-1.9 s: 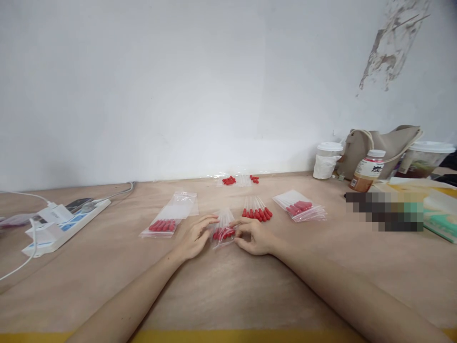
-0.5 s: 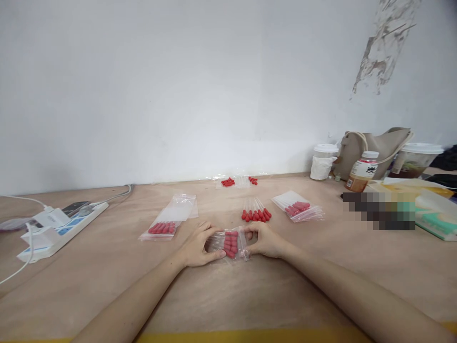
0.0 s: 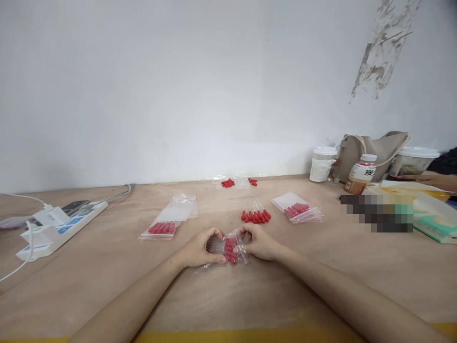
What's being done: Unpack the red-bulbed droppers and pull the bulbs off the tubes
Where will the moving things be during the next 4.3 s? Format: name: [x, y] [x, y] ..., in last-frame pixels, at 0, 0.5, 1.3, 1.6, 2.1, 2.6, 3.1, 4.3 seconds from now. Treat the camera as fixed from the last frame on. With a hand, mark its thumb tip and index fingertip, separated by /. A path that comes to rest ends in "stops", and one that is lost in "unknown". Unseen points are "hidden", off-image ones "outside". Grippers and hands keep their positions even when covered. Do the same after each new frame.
bunch of red-bulbed droppers: hidden [230, 243] [240, 232] [246, 229] [254, 194] [236, 210] [238, 213] [240, 212]
left hand: [225, 261]/[222, 240] [228, 258]/[223, 239] [227, 257]/[227, 234] [227, 257]/[227, 235] [225, 260]/[229, 238] [225, 260]/[229, 239] [225, 260]/[229, 240] [230, 249]/[233, 238]
right hand: [235, 251]/[235, 239] [235, 249]/[235, 242] [244, 234]/[246, 229] [249, 225]/[252, 224] [255, 196]/[257, 193] [234, 215]/[230, 210] [234, 220]/[236, 215] [241, 257]/[241, 248]

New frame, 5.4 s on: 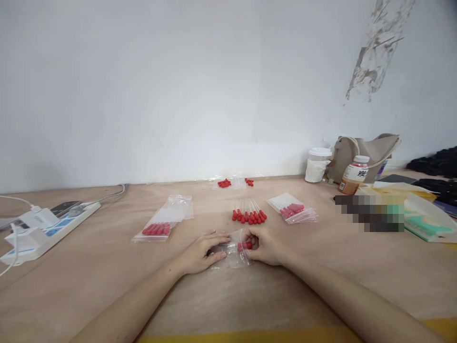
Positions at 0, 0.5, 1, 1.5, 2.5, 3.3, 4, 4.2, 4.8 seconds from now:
clear zip bag: [228, 251] [224, 251] [218, 248] [218, 250] [220, 251] [179, 206] [172, 209] [172, 209] hidden
clear zip bag: [159, 222] [159, 222] [159, 222] [159, 222] [159, 222] [159, 222] [163, 226] [163, 229] [169, 235]
bunch of red-bulbed droppers: [238, 247] [254, 230] [262, 231] [265, 191] [240, 214] hidden hidden hidden hidden
left hand: [226, 255]/[234, 241] [219, 256]/[227, 240] [218, 257]/[228, 245] [214, 238]/[216, 228] [215, 240]/[211, 235] [171, 205]/[168, 203] [153, 245]/[159, 238] [151, 242]/[159, 237] [148, 203]/[146, 208]
right hand: [245, 252]/[246, 246] [262, 229]/[259, 222] [269, 226]/[269, 220] [269, 191]/[267, 187] [243, 217]/[238, 214] [259, 230]/[253, 225] stops

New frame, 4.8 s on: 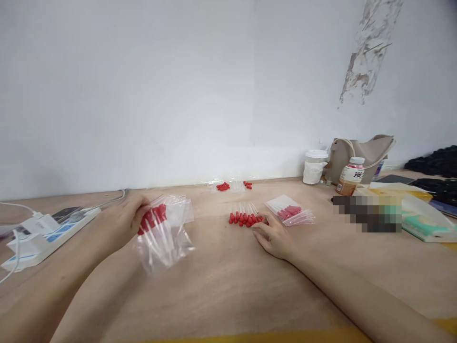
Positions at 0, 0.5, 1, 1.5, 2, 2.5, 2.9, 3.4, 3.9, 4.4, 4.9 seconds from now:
clear zip bag: [163, 238] [216, 206] [215, 225] [212, 226] [211, 227] [212, 225] [209, 222] [212, 228] [216, 234] [213, 242] [214, 244]
left hand: [147, 208]/[145, 213] [211, 210]/[213, 213] [217, 235]/[218, 238] [220, 242]/[214, 243] [220, 243]/[214, 243] [218, 237]/[220, 237] [216, 236]/[218, 242] [207, 231]/[210, 234] [206, 239]/[218, 228] [206, 253]/[213, 240] [210, 245]/[212, 242]
right hand: [258, 232]/[252, 229] [259, 232]/[253, 229] [254, 235]/[249, 235] [228, 234]/[225, 237] [228, 236]/[225, 240] [224, 235]/[223, 240] [221, 237]/[221, 241] [227, 244]/[226, 249] [234, 237]/[227, 234] [235, 246]/[222, 239] [228, 246]/[224, 243]

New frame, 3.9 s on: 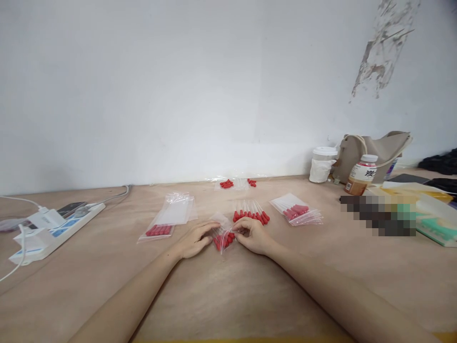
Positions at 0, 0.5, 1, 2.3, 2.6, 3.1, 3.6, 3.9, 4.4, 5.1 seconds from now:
clear zip bag: [222, 234] [219, 242] [220, 243] [223, 242] [222, 242] [219, 242] stops
bunch of red-bulbed droppers: hidden hidden hidden [227, 234] [231, 235] [245, 234] [268, 203] [266, 210] [268, 212] [274, 212]
bunch of red-bulbed droppers: hidden hidden hidden [224, 248] [224, 249] [220, 251] [215, 251] [216, 251] [216, 251] [220, 247]
left hand: [210, 237]/[222, 226] [210, 252]/[217, 238] [214, 243]/[216, 240] [215, 244]/[215, 239] [214, 245]/[215, 239] [209, 245]/[211, 239] [212, 243]/[217, 234] [216, 248]/[221, 238] stops
right hand: [238, 235]/[232, 232] [239, 245]/[226, 237] [232, 245]/[228, 241] [233, 241]/[230, 238] [236, 243]/[234, 236] [252, 231]/[254, 228] [268, 206]/[270, 204] [264, 213]/[264, 210] [265, 214]/[264, 208] [225, 252]/[221, 247]

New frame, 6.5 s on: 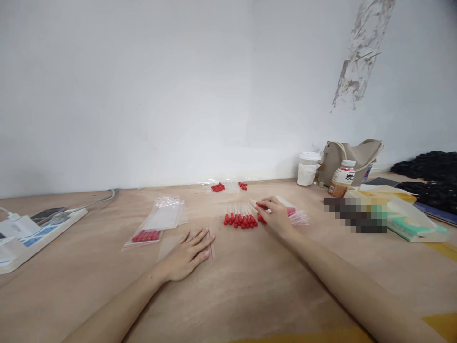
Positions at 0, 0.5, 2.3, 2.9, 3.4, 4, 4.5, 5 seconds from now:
clear zip bag: [189, 246] [188, 244] [166, 217] [166, 217] hidden hidden hidden hidden
clear zip bag: [149, 231] [149, 231] [125, 266] [205, 242] [201, 239] [200, 237] stops
left hand: [207, 251]/[214, 232] [205, 243]/[208, 229] [125, 259]/[123, 259] [203, 249]/[199, 248] [219, 254]/[217, 251] [213, 251]/[214, 256] [214, 250]/[212, 253] [207, 241]/[208, 248]
right hand: [259, 206]/[257, 205] [256, 213]/[254, 208] [246, 251]/[241, 253] [246, 251]/[242, 252] [224, 242]/[221, 241] [223, 244]/[223, 246] [217, 246]/[217, 250] [215, 249]/[215, 254]

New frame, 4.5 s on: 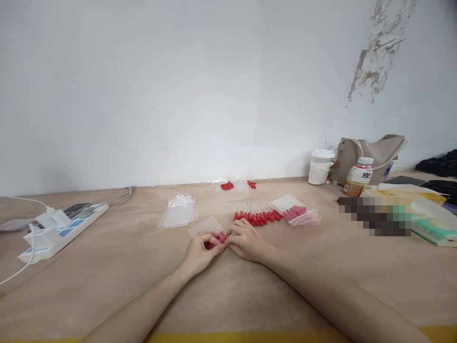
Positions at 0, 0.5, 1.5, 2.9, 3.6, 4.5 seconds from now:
clear zip bag: [209, 232] [208, 231] [219, 247] [219, 247] [215, 245] [215, 245]
bunch of red-bulbed droppers: hidden hidden [223, 242] [230, 236] [254, 199] [224, 214]
left hand: [224, 245]/[222, 248] [217, 237]/[219, 243] [215, 245]/[218, 240] [215, 243]/[218, 239] [219, 217]/[219, 221] [229, 209]/[228, 210]
right hand: [227, 241]/[227, 245] [225, 244]/[225, 249] [230, 250]/[231, 246] [236, 243]/[236, 233] [259, 200]/[260, 196] [248, 233]/[242, 232]

